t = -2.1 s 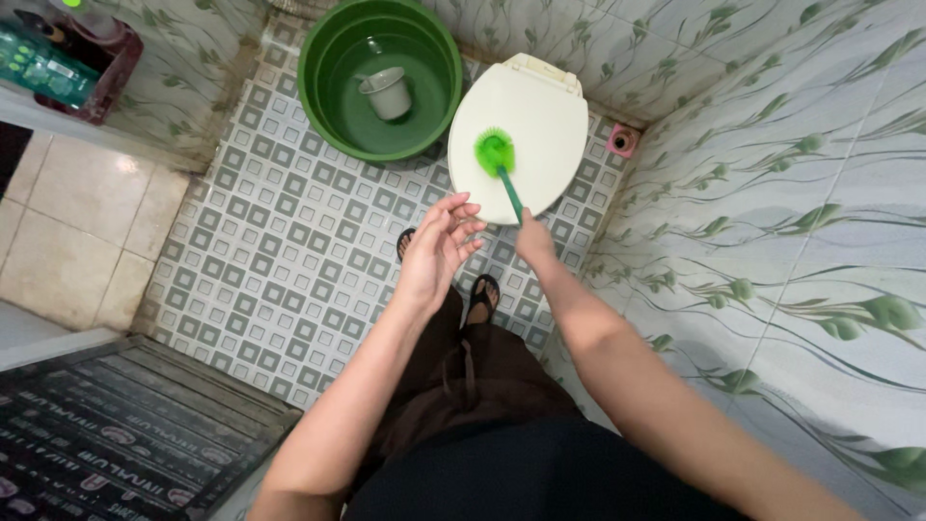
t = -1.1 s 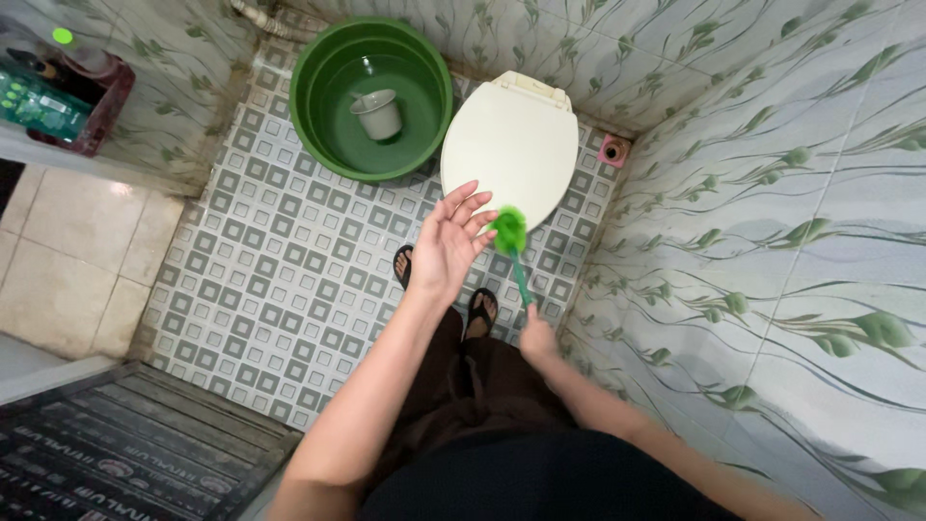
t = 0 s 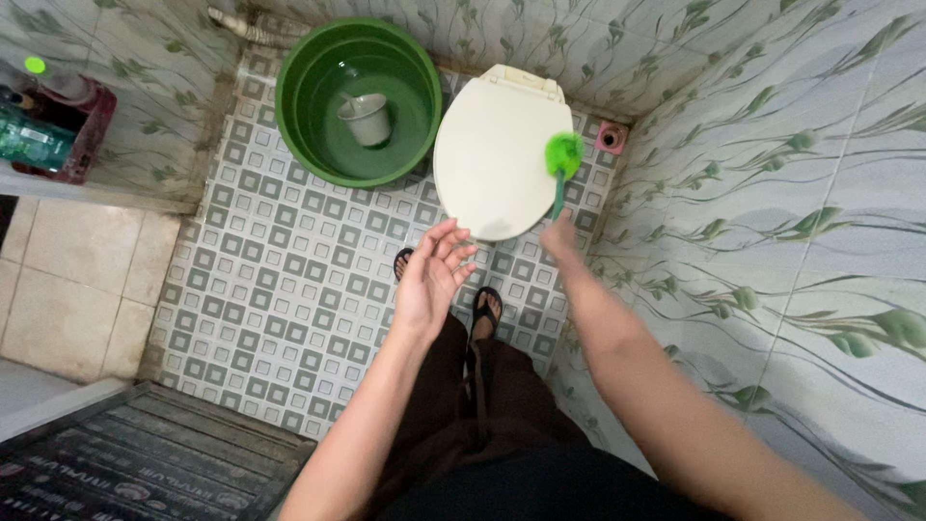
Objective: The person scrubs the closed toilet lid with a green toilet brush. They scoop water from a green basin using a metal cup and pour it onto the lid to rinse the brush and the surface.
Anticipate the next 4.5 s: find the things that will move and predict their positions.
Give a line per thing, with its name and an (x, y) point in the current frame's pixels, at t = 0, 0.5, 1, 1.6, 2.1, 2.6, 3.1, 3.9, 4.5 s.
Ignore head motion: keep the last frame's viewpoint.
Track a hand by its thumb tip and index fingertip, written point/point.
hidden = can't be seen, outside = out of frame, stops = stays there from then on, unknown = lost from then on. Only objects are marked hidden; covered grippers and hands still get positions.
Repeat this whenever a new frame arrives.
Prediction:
green toilet brush: (560, 178) (502, 251) (504, 146) (475, 184) (457, 196) (467, 133) (443, 214) (426, 196) (464, 115)
left hand: (427, 235)/(454, 221) (421, 233)/(448, 216) (398, 246)/(424, 230) (369, 227)/(397, 210) (321, 222)/(350, 206) (333, 216)/(362, 201) (338, 178)/(370, 165) (305, 104)/(346, 103) (279, 90)/(321, 87)
right hand: (548, 223)/(565, 205) (512, 322)/(515, 301) (519, 193)/(523, 174) (498, 247)/(500, 224) (479, 270)/(481, 243) (478, 184)/(484, 162) (458, 289)/(465, 270) (436, 269)/(442, 241) (465, 173)/(480, 152)

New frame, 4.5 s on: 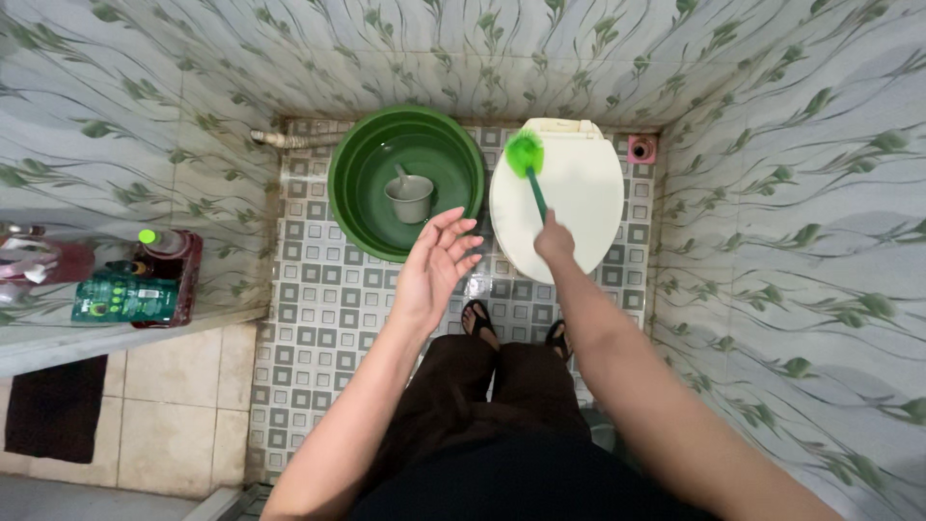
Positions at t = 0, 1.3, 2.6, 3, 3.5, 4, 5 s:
green toilet brush: (531, 177) (601, 245) (618, 210) (624, 203) (637, 247) (624, 176) (562, 239)
left hand: (432, 227)/(459, 212) (544, 277)/(558, 254) (606, 258)/(620, 235) (608, 271)/(622, 250) (596, 279)/(610, 256) (609, 268)/(625, 247) (547, 291)/(560, 268)
right hand: (546, 227)/(552, 204) (640, 296)/(634, 271) (663, 272)/(657, 251) (646, 272)/(651, 241) (666, 315)/(669, 288) (635, 229)/(647, 203) (602, 294)/(599, 269)

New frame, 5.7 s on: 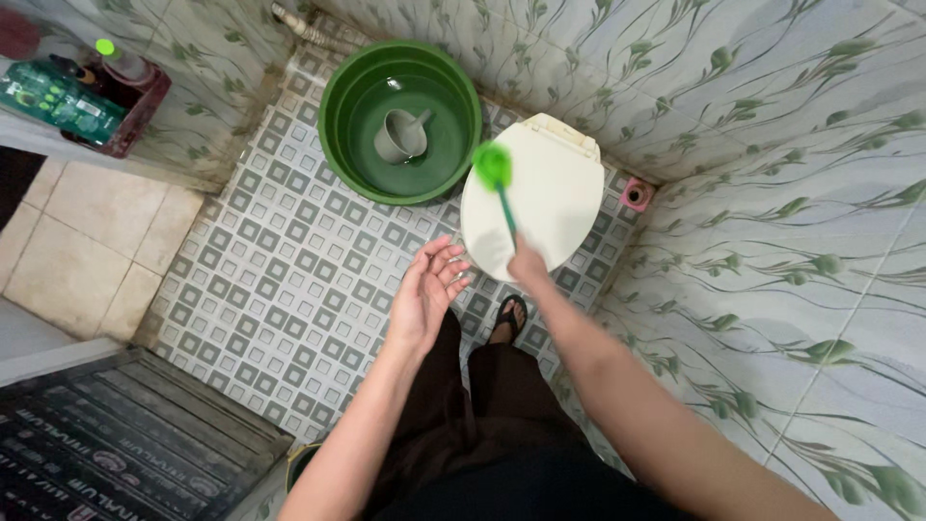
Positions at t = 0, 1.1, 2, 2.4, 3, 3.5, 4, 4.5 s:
green toilet brush: (501, 190) (511, 261) (512, 274) (486, 253) (502, 247) (555, 284) (496, 206) (540, 226)
left hand: (423, 253)/(448, 239) (419, 326)/(441, 302) (409, 342)/(430, 316) (401, 336)/(422, 309) (407, 321)/(431, 294) (416, 318)/(440, 295) (432, 323)/(454, 297) (444, 310)/(466, 291)
right hand: (519, 259)/(518, 230) (547, 315)/(541, 295) (565, 332)/(550, 309) (530, 296)/(519, 278) (540, 290)/(528, 266) (603, 344)/(597, 320) (538, 248)/(528, 226) (578, 285)/(573, 259)

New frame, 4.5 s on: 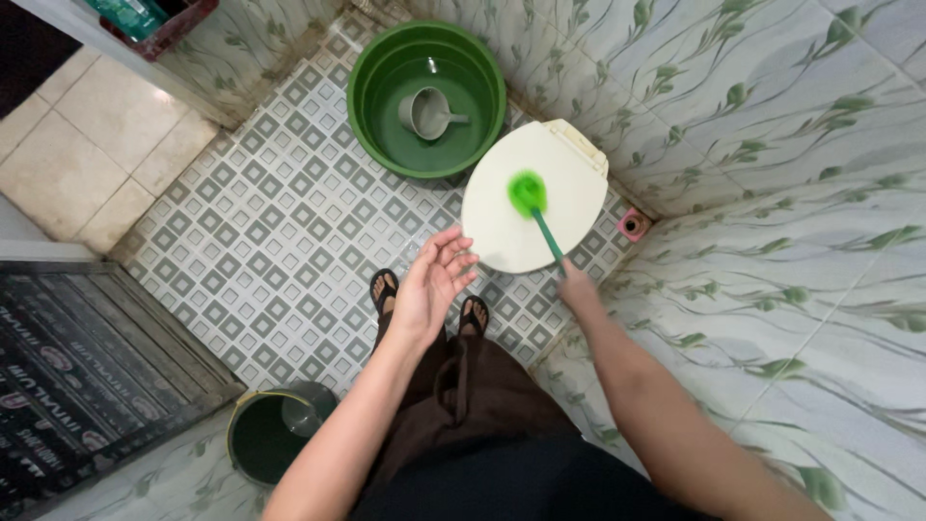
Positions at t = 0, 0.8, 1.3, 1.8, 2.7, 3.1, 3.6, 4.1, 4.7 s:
green toilet brush: (537, 216) (555, 197) (595, 222) (531, 152) (493, 214) (517, 275) (505, 272) (511, 191) (551, 252)
left hand: (432, 243)/(458, 232) (436, 243)/(461, 231) (429, 240)/(455, 231) (425, 241)/(453, 232) (413, 243)/(440, 229) (413, 236)/(440, 220) (418, 239)/(446, 225) (409, 257)/(436, 243) (429, 247)/(457, 235)
right hand: (559, 279)/(560, 254) (568, 264)/(572, 238) (595, 289)/(604, 270) (545, 204)/(544, 187) (522, 266)/(516, 248) (562, 340)/(552, 318) (551, 332)/(541, 308) (533, 236)/(530, 220) (565, 322)/(568, 300)

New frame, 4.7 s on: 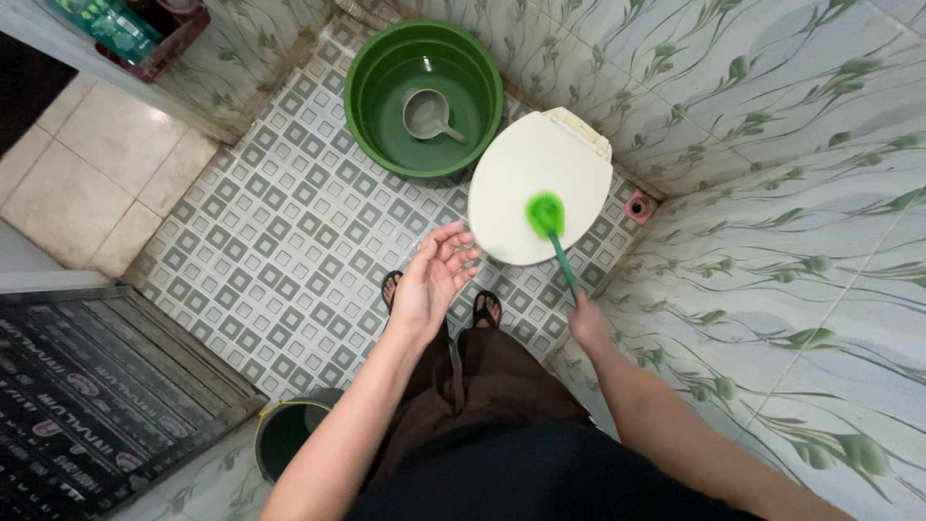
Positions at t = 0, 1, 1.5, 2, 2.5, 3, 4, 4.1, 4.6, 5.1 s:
green toilet brush: (554, 239) (558, 172) (548, 248) (572, 189) (569, 211) (530, 260) (532, 192) (539, 164) (496, 256) (521, 151)
left hand: (431, 239)/(458, 226) (448, 247)/(473, 236) (439, 248)/(464, 238) (449, 248)/(475, 237) (442, 248)/(466, 237) (445, 246)/(469, 235) (425, 254)/(450, 240) (421, 257)/(446, 244) (421, 247)/(449, 236) (410, 255)/(435, 242)
right hand: (573, 308)/(574, 286) (564, 229)/(569, 207) (541, 317)/(555, 291) (551, 236)/(569, 221) (525, 239)/(553, 227) (492, 312)/(515, 289) (528, 246)/(541, 226) (537, 215)/(552, 191) (516, 325)/(517, 301) (526, 201)/(532, 176)

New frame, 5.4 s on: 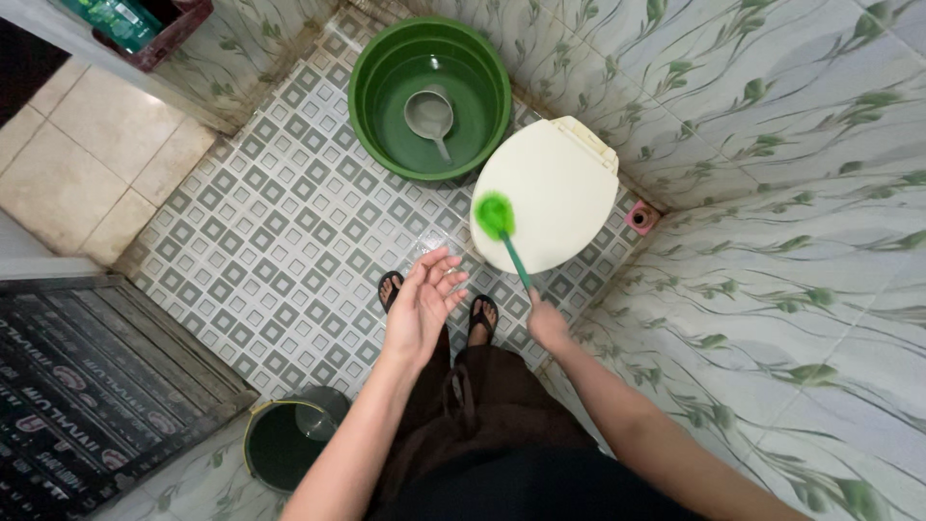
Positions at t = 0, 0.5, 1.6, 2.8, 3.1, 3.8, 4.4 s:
green toilet brush: (506, 240) (519, 224) (508, 259) (514, 242) (540, 270) (525, 224) (531, 212)
left hand: (420, 265)/(447, 251) (468, 245)/(495, 231) (457, 265)/(484, 246) (466, 260)/(493, 241) (475, 246)/(501, 229) (470, 213)/(499, 203) (477, 202)/(506, 193)
right hand: (536, 306)/(531, 283) (533, 268)/(533, 250) (551, 317)/(542, 299) (551, 289)/(543, 275) (584, 325)/(576, 312) (562, 283)/(558, 261) (561, 262)/(555, 240)

